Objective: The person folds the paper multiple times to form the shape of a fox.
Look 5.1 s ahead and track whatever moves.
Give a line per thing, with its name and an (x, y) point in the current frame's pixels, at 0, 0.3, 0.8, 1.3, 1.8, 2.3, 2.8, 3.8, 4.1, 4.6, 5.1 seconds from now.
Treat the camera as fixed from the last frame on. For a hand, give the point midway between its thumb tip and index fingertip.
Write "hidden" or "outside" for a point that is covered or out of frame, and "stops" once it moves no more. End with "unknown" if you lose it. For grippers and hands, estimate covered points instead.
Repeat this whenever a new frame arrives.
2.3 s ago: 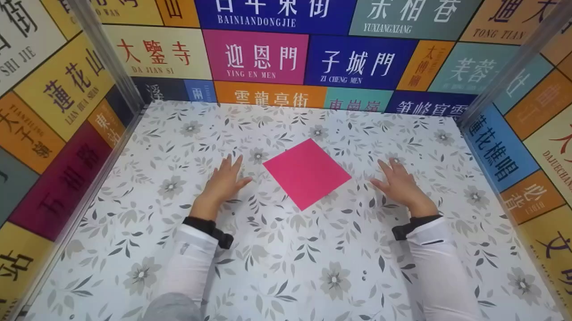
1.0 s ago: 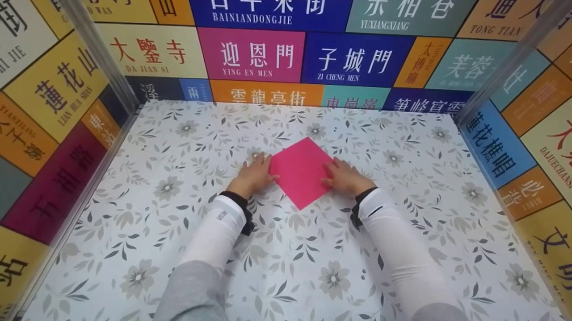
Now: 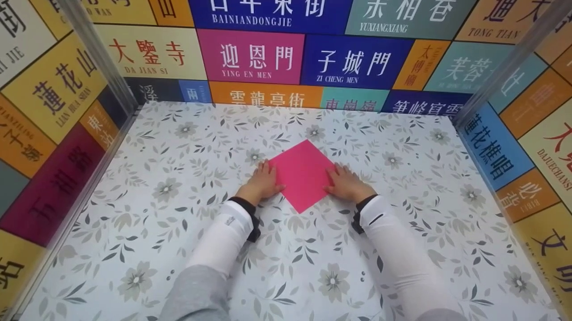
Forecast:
pink square paper: (303, 175) (303, 179) (305, 190) (309, 210) (311, 230) stops
right hand: (331, 173) (332, 177) (335, 189) (339, 208) (345, 234) (347, 240) (348, 238) (348, 237) (347, 237) (351, 229) (367, 221)

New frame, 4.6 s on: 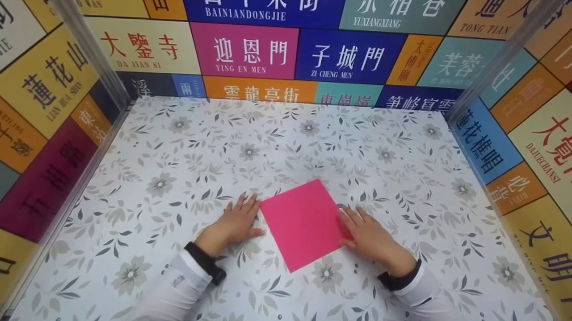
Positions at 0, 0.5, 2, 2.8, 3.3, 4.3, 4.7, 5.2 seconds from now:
right hand: (345, 222) (361, 214) (352, 223) (352, 224) (351, 223) (349, 217) (347, 214) (342, 208)

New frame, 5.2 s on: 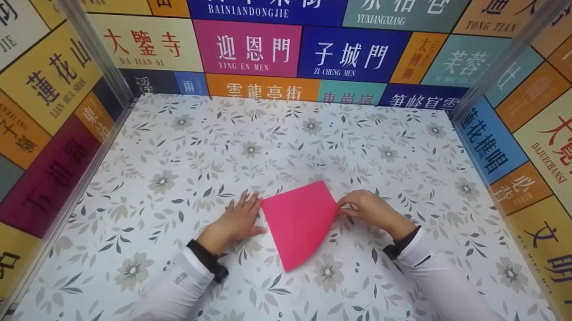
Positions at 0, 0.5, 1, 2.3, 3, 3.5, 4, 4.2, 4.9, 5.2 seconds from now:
right hand: (344, 207) (339, 200) (332, 193) (309, 189) (310, 191) (344, 217) (349, 232) (348, 233) (345, 222) (343, 217)

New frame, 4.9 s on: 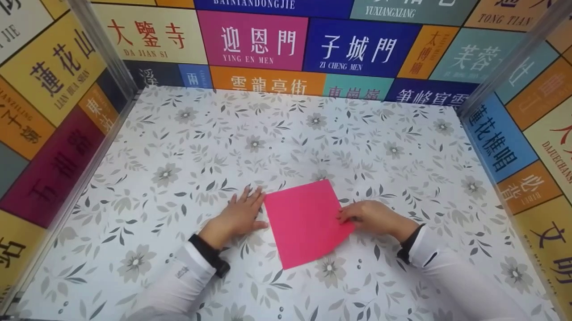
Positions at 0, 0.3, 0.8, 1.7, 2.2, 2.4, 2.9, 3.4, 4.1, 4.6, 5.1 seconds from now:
pink square paper: (307, 223) (304, 221) (299, 219) (294, 219) (290, 219) (289, 218) (287, 216) stops
right hand: (348, 219) (346, 214) (336, 204) (310, 190) (298, 188) (293, 188) (287, 190) stops

